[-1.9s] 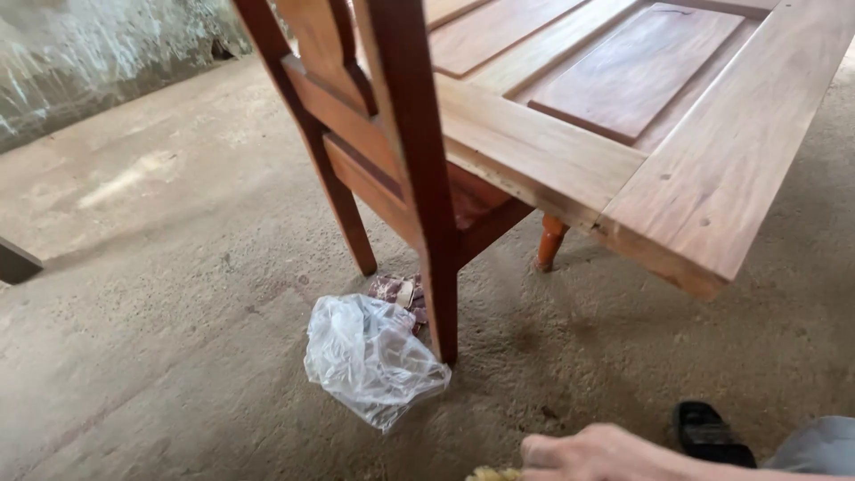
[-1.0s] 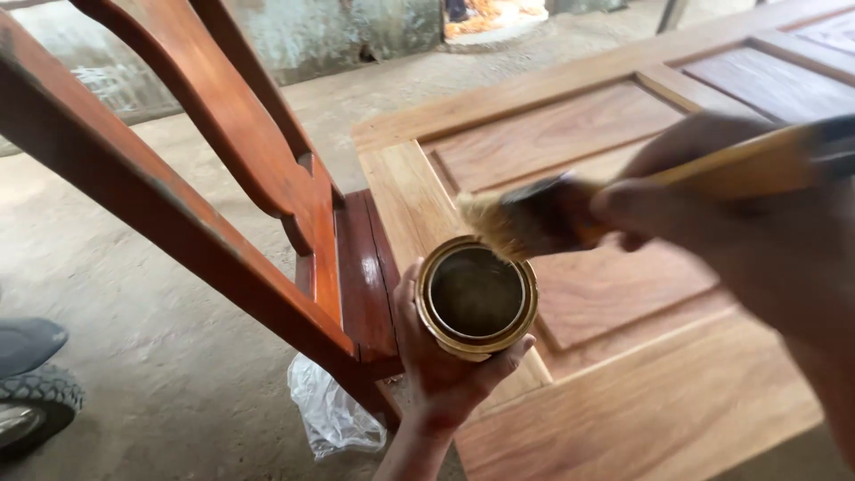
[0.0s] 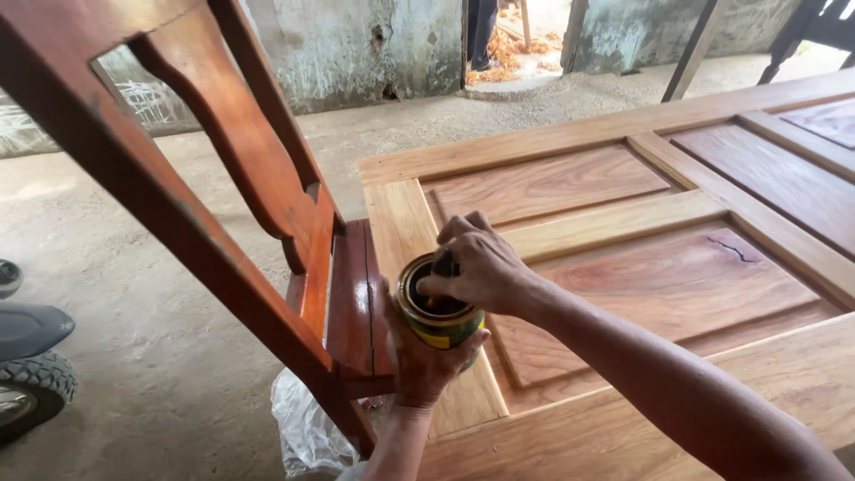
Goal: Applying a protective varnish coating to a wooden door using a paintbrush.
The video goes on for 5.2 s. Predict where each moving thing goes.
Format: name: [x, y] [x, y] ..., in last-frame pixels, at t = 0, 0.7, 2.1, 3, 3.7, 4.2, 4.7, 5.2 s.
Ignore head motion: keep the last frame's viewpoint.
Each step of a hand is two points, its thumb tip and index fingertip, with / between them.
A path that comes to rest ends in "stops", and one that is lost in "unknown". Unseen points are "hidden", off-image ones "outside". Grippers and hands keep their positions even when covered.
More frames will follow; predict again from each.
yellow-handled paintbrush: [441, 278] [467, 318] [484, 320] [486, 283] [479, 341] [502, 277] [512, 283] [539, 278]
open green and yellow varnish can: [438, 303] [455, 324] [470, 320] [471, 324] [470, 325] [472, 328] [477, 332] [482, 332]
left hand: [486, 336]/[380, 283] [501, 357]/[408, 290] [512, 359]/[425, 290] [509, 358]/[421, 292] [511, 363]/[417, 292] [510, 365]/[420, 294] [511, 363]/[424, 295] [512, 373]/[427, 300]
right hand: [426, 290]/[442, 274] [446, 328]/[468, 305] [472, 339]/[480, 321] [469, 308]/[482, 289] [482, 348]/[492, 340] [474, 300]/[484, 300] [494, 287]/[512, 298] [508, 283]/[532, 301]

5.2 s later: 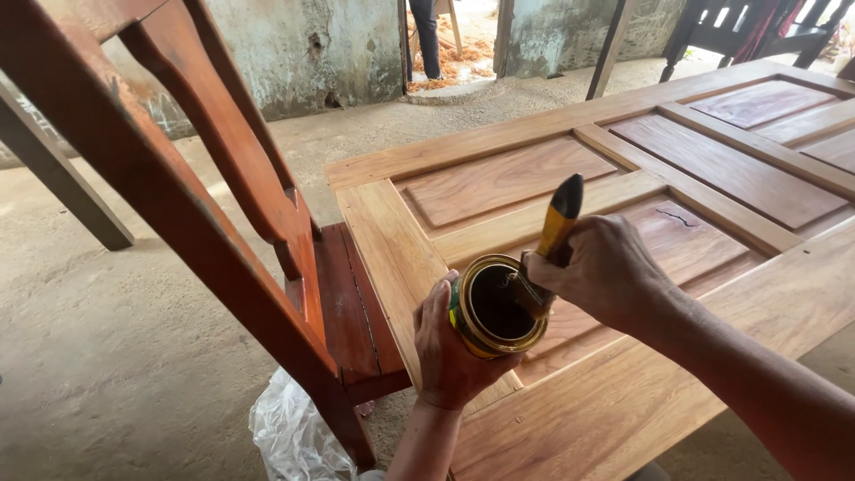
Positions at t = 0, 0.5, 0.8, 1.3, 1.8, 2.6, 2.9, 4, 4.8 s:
yellow-handled paintbrush: [549, 251] [576, 252] [553, 276] [600, 304] [637, 385] [549, 458] [694, 350] [644, 408] [726, 451]
open green and yellow varnish can: [497, 309] [490, 303] [483, 299] [475, 294] [426, 275] [429, 273] [430, 274] [442, 274] [440, 267]
left hand: [527, 343]/[444, 284] [525, 335]/[445, 280] [521, 336]/[435, 276] [519, 330]/[423, 276] [473, 297]/[373, 265] [474, 298]/[370, 265] [478, 302]/[374, 266] [479, 300]/[393, 259] [484, 293]/[385, 259]
right hand: [522, 258]/[543, 273] [550, 261]/[570, 274] [545, 287]/[543, 271] [611, 333]/[567, 318] [632, 381]/[627, 384] [555, 442]/[553, 420] [668, 359]/[670, 357] [560, 460]/[570, 453] [684, 452]/[689, 447]

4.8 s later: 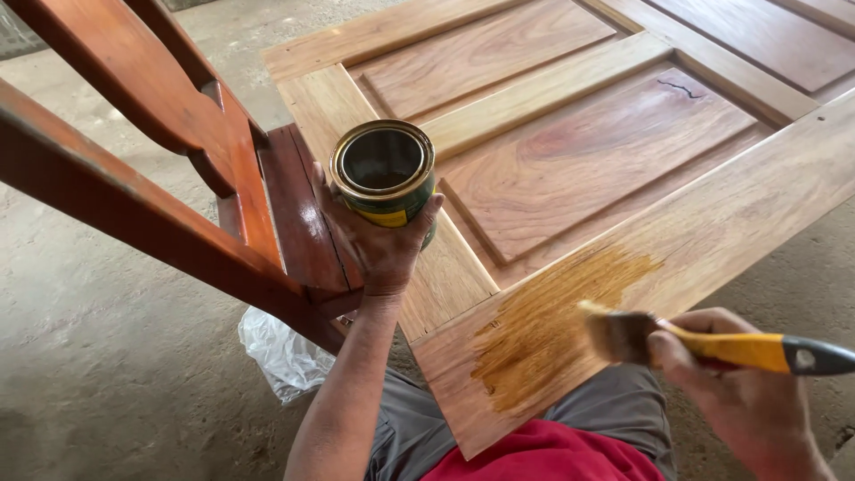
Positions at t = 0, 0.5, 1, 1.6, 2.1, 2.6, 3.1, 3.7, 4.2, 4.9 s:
yellow-handled paintbrush: [695, 345] [681, 326] [669, 280] [604, 290] [676, 229] [554, 236] [639, 187] [628, 182] [520, 208] [479, 207]
left hand: [440, 201]/[316, 171] [434, 201]/[308, 173] [444, 208]/[325, 174] [441, 203]/[322, 175] [439, 202]/[320, 174] [434, 205]/[310, 181] [430, 208]/[305, 178] [429, 207]/[308, 177] [429, 204]/[303, 184] [425, 191]/[302, 172]
right hand: [652, 349]/[658, 343] [644, 329]/[650, 319] [642, 288]/[641, 278] [596, 280]/[606, 277] [666, 234]/[683, 237] [548, 242]/[548, 232] [626, 200]/[624, 189] [610, 206]/[609, 194] [507, 228]/[512, 222] [468, 204]/[488, 212]

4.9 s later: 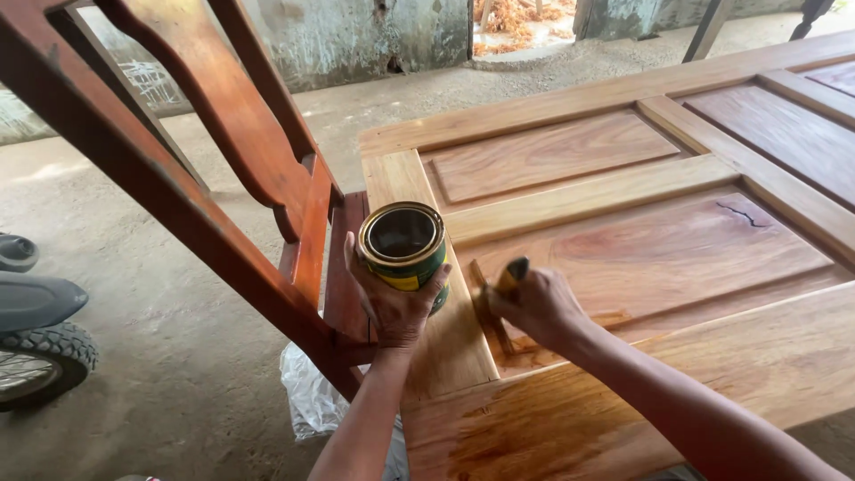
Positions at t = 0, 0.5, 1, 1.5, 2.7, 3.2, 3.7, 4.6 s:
yellow-handled paintbrush: [501, 291] [496, 243] [508, 292] [575, 296] [536, 298] [492, 231] [539, 249] [484, 250]
right hand: [490, 286]/[509, 297] [482, 255]/[495, 259] [494, 291]/[513, 307] [570, 312]/[565, 310] [524, 303]/[535, 309] [485, 233]/[490, 237] [520, 273]/[528, 275] [477, 255]/[484, 244]

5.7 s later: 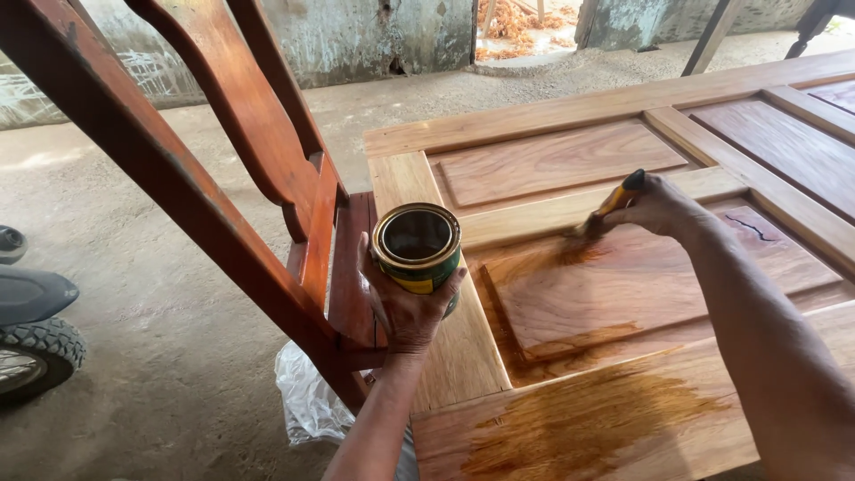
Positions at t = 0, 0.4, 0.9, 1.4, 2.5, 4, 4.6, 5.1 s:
yellow-handled paintbrush: [604, 211] [487, 229] [536, 216] [516, 255] [609, 206] [519, 232] [593, 236] [546, 267]
right hand: [596, 223]/[595, 212] [485, 248]/[494, 243] [521, 230]/[528, 224] [505, 257]/[516, 261] [594, 207]/[602, 215] [509, 252]/[524, 250] [583, 241]/[597, 252] [536, 269]/[541, 275]

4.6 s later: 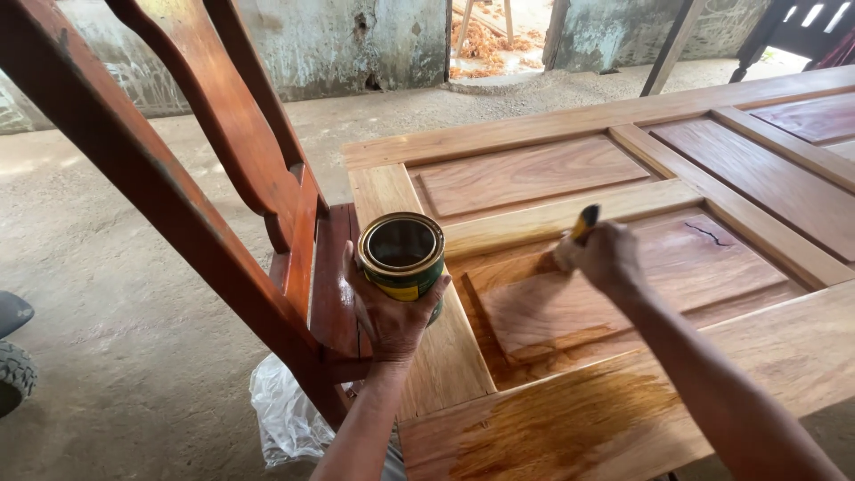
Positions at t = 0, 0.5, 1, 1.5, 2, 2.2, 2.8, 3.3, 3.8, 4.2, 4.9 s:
yellow-handled paintbrush: [574, 239] [530, 269] [596, 276] [563, 302] [567, 308] [566, 308] [579, 302] [554, 274] [563, 305] [559, 264] [550, 262]
right hand: [565, 244]/[579, 254] [520, 271]/[526, 277] [588, 276]/[607, 285] [549, 302]/[551, 308] [555, 312]/[557, 317] [560, 313]/[566, 312] [559, 309]/[566, 313] [545, 283]/[549, 269] [558, 338]/[554, 332] [547, 270]/[553, 264] [533, 273]/[535, 276]

